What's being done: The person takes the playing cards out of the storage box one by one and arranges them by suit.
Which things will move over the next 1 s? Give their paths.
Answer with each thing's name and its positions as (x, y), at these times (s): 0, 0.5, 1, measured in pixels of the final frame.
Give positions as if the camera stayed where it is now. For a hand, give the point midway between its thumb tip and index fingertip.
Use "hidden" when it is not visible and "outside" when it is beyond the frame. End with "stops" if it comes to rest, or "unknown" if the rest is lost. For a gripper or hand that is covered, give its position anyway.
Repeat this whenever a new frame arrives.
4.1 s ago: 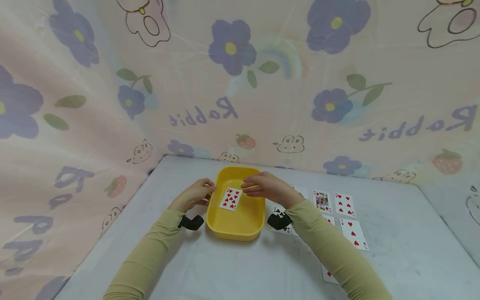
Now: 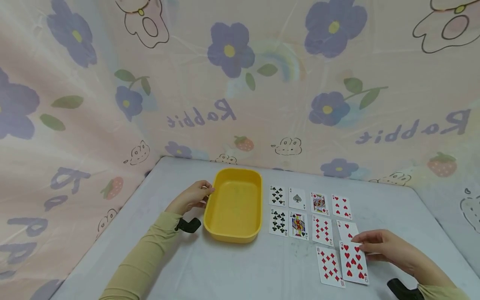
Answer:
nine of hearts playing card: (354, 262) (361, 273) (362, 274)
right hand: (360, 247) (367, 257) (366, 259)

